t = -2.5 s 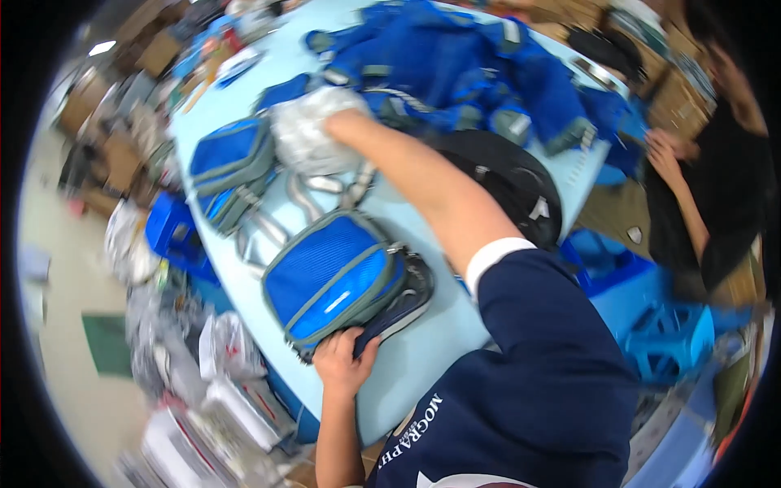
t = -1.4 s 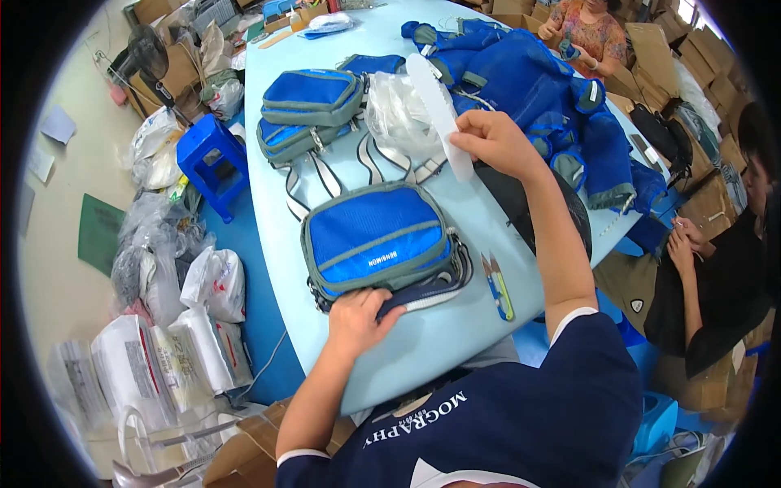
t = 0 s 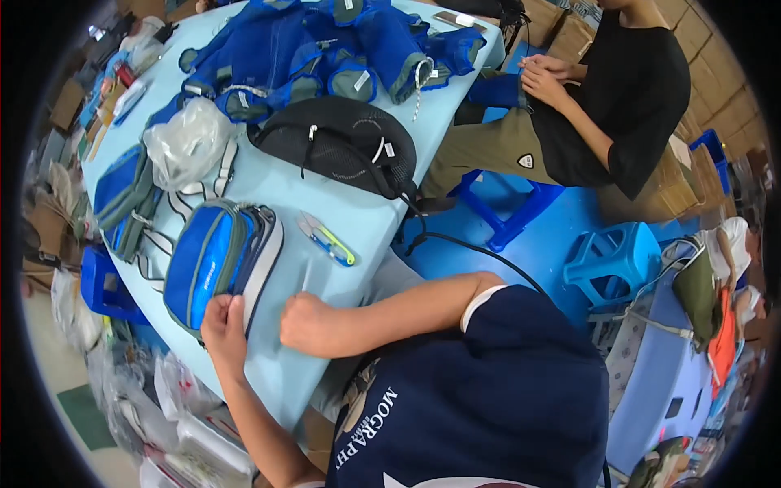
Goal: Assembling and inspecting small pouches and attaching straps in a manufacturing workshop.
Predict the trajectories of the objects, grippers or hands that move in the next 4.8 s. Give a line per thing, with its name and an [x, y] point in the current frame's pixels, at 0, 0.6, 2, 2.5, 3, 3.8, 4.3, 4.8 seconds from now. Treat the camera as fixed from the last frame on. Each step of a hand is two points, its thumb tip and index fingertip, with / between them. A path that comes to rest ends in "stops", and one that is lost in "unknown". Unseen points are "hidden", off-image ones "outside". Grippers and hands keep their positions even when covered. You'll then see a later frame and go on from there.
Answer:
white plastic tie strip: hidden [328, 322] [280, 314] [285, 307] [292, 307] [304, 305] [313, 308] [310, 309]
left hand: [238, 294]/[238, 299] [231, 279]/[233, 285] [264, 304]/[251, 297] [266, 296]/[235, 280] [280, 298]/[251, 281] [295, 315]/[302, 294] [306, 310]/[310, 302] [301, 322]/[309, 311]
right hand: [306, 334]/[299, 325] [311, 309]/[305, 317] [293, 314]/[290, 307] [312, 328]/[319, 314] [318, 317]/[324, 301] [323, 311]/[325, 304] [338, 316]/[338, 308] [350, 316]/[334, 315]

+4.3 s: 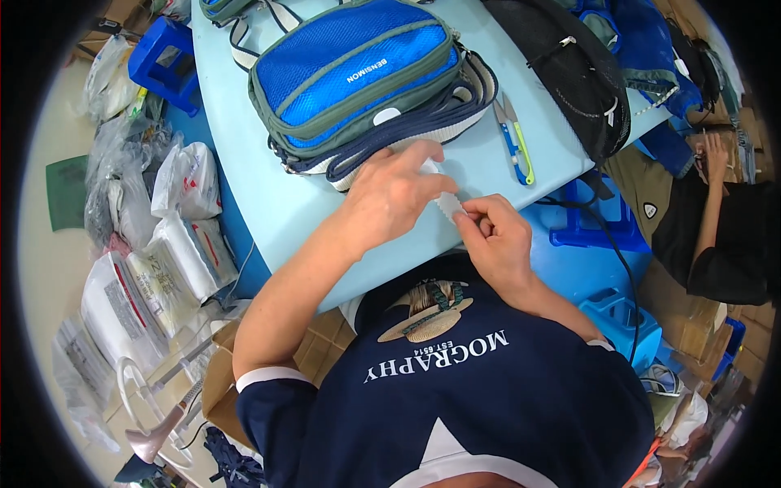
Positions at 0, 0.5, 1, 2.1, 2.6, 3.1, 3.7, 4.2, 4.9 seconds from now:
blue and grey pouch with navy strap: [356, 78] [352, 75] [350, 75] [331, 65] [346, 61] stops
white plastic tie strip: [443, 195] [439, 194] [426, 181] [332, 130] [342, 122] [353, 126] [353, 127] [355, 132] [354, 135]
left hand: [435, 193]/[448, 187] [420, 202]/[439, 197] [407, 204]/[436, 194] [323, 130]/[299, 116] [331, 126]/[330, 121] [341, 124]/[344, 121] [345, 128]/[347, 128] stops
right hand: [462, 220]/[468, 212] [476, 228]/[465, 219] [463, 218]/[451, 213] [360, 149]/[360, 150] [353, 129]/[352, 128] [360, 126]/[363, 132] [356, 131]/[358, 133] [359, 127]/[359, 134] [358, 129]/[355, 139]

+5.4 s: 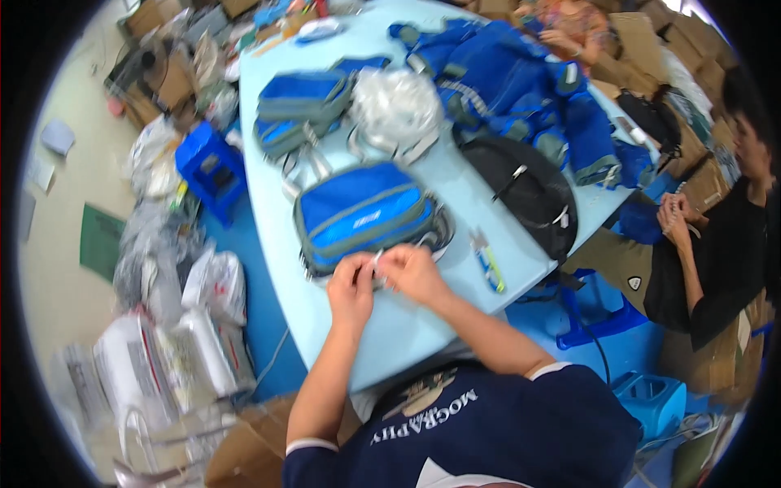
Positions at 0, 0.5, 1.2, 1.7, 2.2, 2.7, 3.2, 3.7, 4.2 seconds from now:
white plastic tie strip: [377, 261] [380, 263] [386, 259] [390, 270] [394, 267] [396, 264] [403, 269] stops
left hand: [371, 265]/[372, 261] [373, 264]/[375, 261] [376, 264]/[378, 261] [386, 264]/[385, 264] [387, 252]/[388, 253] [388, 279]/[393, 262] [396, 277]/[397, 269] [390, 271]/[389, 261] [393, 257]/[391, 251]
right hand: [380, 262]/[379, 266] [383, 260]/[384, 269] [384, 263]/[384, 259] [393, 267]/[393, 260] [403, 270]/[405, 263] [406, 265]/[406, 260] [402, 258]/[403, 255] stops

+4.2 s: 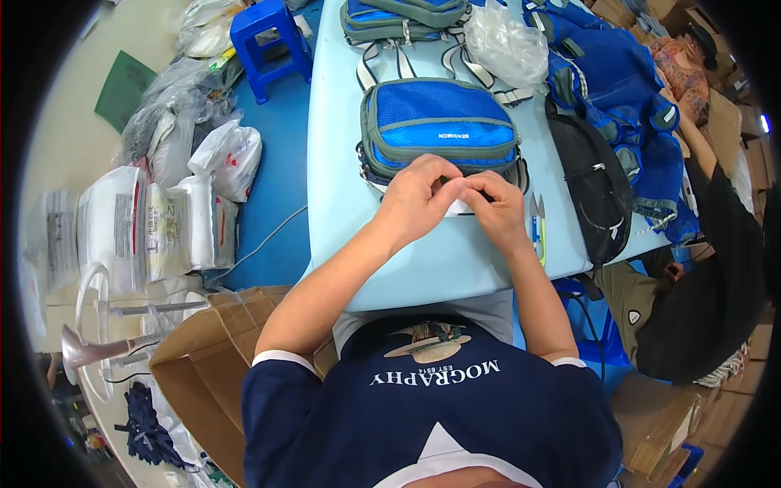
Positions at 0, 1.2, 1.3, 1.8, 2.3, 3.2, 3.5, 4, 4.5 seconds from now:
white plastic tie strip: [460, 205] [455, 190] [454, 188] [451, 188] [457, 185] stops
left hand: [459, 185]/[458, 178] [457, 183]/[451, 184] [455, 181]/[450, 182] [451, 179]/[449, 177] [443, 198]/[450, 190] [443, 200]/[453, 186] [444, 204]/[453, 185] [461, 167]/[458, 169] [434, 208]/[448, 186]

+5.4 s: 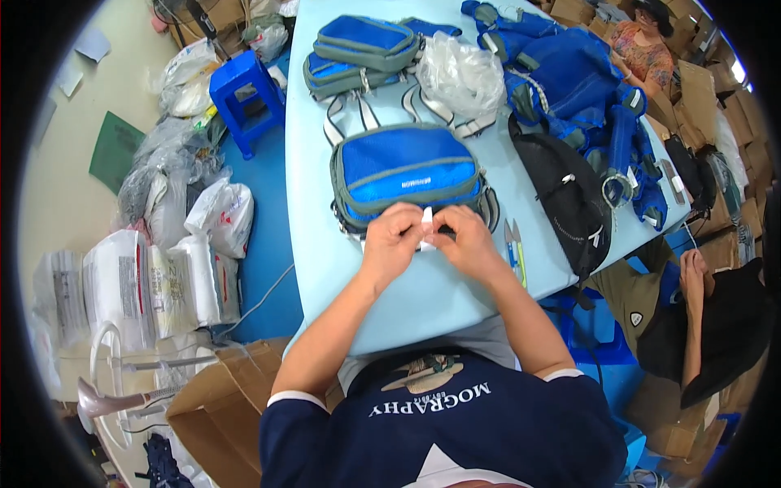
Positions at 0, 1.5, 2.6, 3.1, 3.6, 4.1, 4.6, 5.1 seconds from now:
blue and grey pouch with navy strap: [406, 174] [410, 171] [413, 158] [412, 168] [417, 168] [414, 168] [410, 171] [411, 173]
white plastic tie strip: [427, 227] [421, 226] [411, 184] [411, 213] [409, 207] [410, 215] [414, 225] [426, 234]
left hand: [431, 225]/[427, 223] [424, 250]/[417, 231] [409, 205]/[407, 193] [426, 217]/[418, 217] [421, 205]/[419, 212] [419, 212]/[419, 213] [423, 225]/[421, 222] [437, 264]/[433, 215]
right hand: [432, 240]/[438, 229] [429, 233]/[436, 220] [428, 185]/[433, 207] [430, 232]/[424, 219] [438, 237]/[432, 224] [430, 233]/[431, 226] [425, 233]/[430, 227] [434, 231]/[442, 225]

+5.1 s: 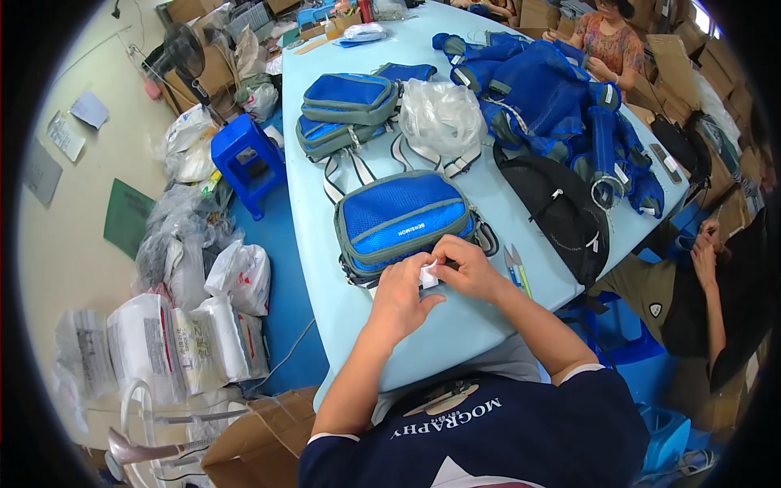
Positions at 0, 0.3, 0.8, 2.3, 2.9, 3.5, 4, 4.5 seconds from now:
white plastic tie strip: [428, 274] [429, 266] [422, 266] [432, 260] [438, 281] [435, 314] [438, 321] [438, 321]
left hand: [443, 300]/[431, 256] [435, 293]/[420, 263] [431, 287]/[421, 266] [437, 258]/[430, 258] [435, 287]/[424, 270] [420, 314]/[419, 297] [437, 216]/[429, 200] [441, 234]/[447, 225]
right hand: [435, 271]/[441, 264] [439, 268]/[445, 262] [438, 268]/[432, 259] [435, 266]/[440, 259] [439, 289]/[432, 268] [451, 301]/[449, 287] [452, 170]/[453, 181] [438, 166]/[435, 180]

